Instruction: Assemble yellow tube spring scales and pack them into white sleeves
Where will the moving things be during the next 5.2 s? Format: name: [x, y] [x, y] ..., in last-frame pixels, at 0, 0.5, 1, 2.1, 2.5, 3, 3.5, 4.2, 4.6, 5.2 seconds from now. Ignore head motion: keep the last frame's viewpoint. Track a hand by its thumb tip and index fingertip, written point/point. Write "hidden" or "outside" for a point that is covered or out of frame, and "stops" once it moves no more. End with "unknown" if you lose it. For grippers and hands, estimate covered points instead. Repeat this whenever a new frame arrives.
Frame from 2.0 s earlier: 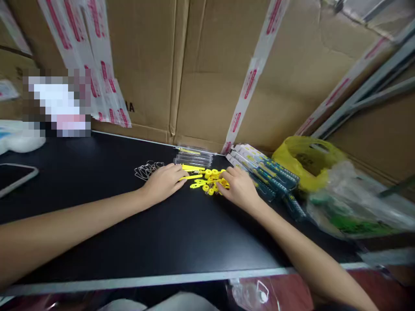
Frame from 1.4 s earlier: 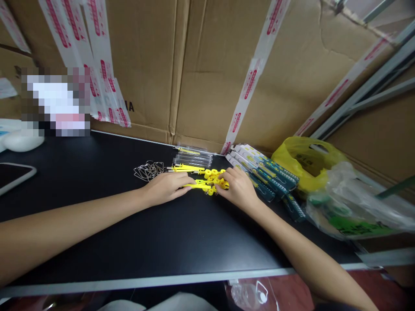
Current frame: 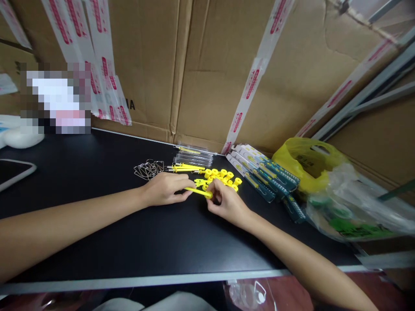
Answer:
yellow plastic scale rod with spring: [196, 191] [197, 185] [197, 185] [197, 198] [196, 195] [195, 194] [201, 202] [201, 207] stops
yellow plastic end cap: [211, 195] [213, 187] [211, 188] [196, 198] [192, 192] hidden hidden hidden hidden hidden
left hand: [190, 190]/[194, 190] [190, 185]/[194, 183] [189, 186]/[194, 183] [191, 201]/[195, 191] [190, 197]/[194, 190] [181, 192]/[194, 190] [196, 202]/[194, 199] [193, 204]/[199, 203] [193, 205]/[195, 205] [194, 205]/[195, 205]
right hand: [211, 201]/[209, 196] [210, 193]/[213, 186] [211, 192]/[213, 188] [197, 204]/[195, 194] [198, 202]/[195, 192] [201, 199]/[199, 199] [206, 194]/[201, 192] [155, 165]/[152, 166] [152, 164]/[153, 165] [156, 165]/[156, 162]

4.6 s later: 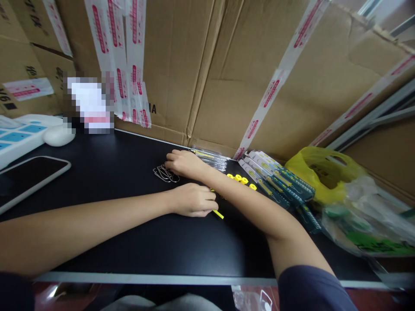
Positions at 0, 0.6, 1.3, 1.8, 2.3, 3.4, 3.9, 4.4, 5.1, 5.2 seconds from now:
yellow plastic scale rod with spring: [217, 213] [217, 213] [217, 213] [217, 212] [218, 201] [208, 195] [209, 196] [206, 198] stops
metal wire hook: hidden hidden hidden [175, 167] [193, 167] [221, 199] [217, 199] stops
left hand: [211, 210]/[212, 210] [212, 210]/[212, 210] [211, 209]/[212, 209] [210, 209]/[212, 208] [210, 199]/[213, 199] [209, 197]/[204, 199] [208, 197]/[203, 197] [208, 198]/[203, 200] [207, 199]/[207, 198] [208, 199]/[207, 199]
right hand: [171, 167]/[171, 168] [174, 168]/[173, 166] [175, 162]/[171, 165] [178, 169]/[174, 165] [195, 169]/[198, 167] [220, 199]/[228, 199] [219, 199]/[221, 204] stops

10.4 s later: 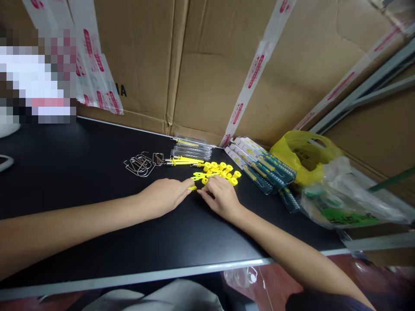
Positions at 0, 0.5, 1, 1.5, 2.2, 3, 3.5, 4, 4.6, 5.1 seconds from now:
metal wire hook: [196, 190] [192, 195] [191, 197] [191, 198] [191, 196] [191, 197] [192, 198] [191, 198] [191, 199] [193, 196]
left hand: [188, 190]/[188, 189] [190, 190]/[186, 196] stops

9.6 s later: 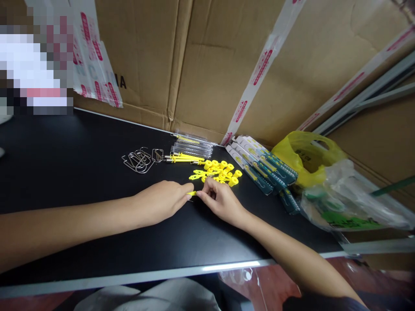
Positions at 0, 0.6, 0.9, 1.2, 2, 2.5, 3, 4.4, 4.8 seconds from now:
yellow plastic scale rod with spring: [192, 194] [193, 188] [193, 187] [192, 186] [196, 194] [198, 187] [198, 193] [188, 169] [190, 172]
metal wire hook: [193, 199] [201, 189] [202, 189] [200, 189] [205, 197] [204, 189] [202, 194] [207, 201] [197, 198]
left hand: [189, 195]/[184, 202] [192, 191]/[189, 191] [190, 190]/[188, 191] [190, 188]/[188, 189] [197, 195]/[193, 197] [196, 189]/[190, 193] [197, 192]/[192, 194] [199, 176]/[199, 179] [196, 173]/[200, 170]
right hand: [198, 192]/[206, 198] [202, 187]/[210, 196] [203, 187]/[210, 197] [201, 190]/[205, 197] [202, 191]/[205, 195] [202, 188]/[204, 192] [197, 196]/[200, 198] [195, 191]/[197, 196] [192, 197]/[191, 198]

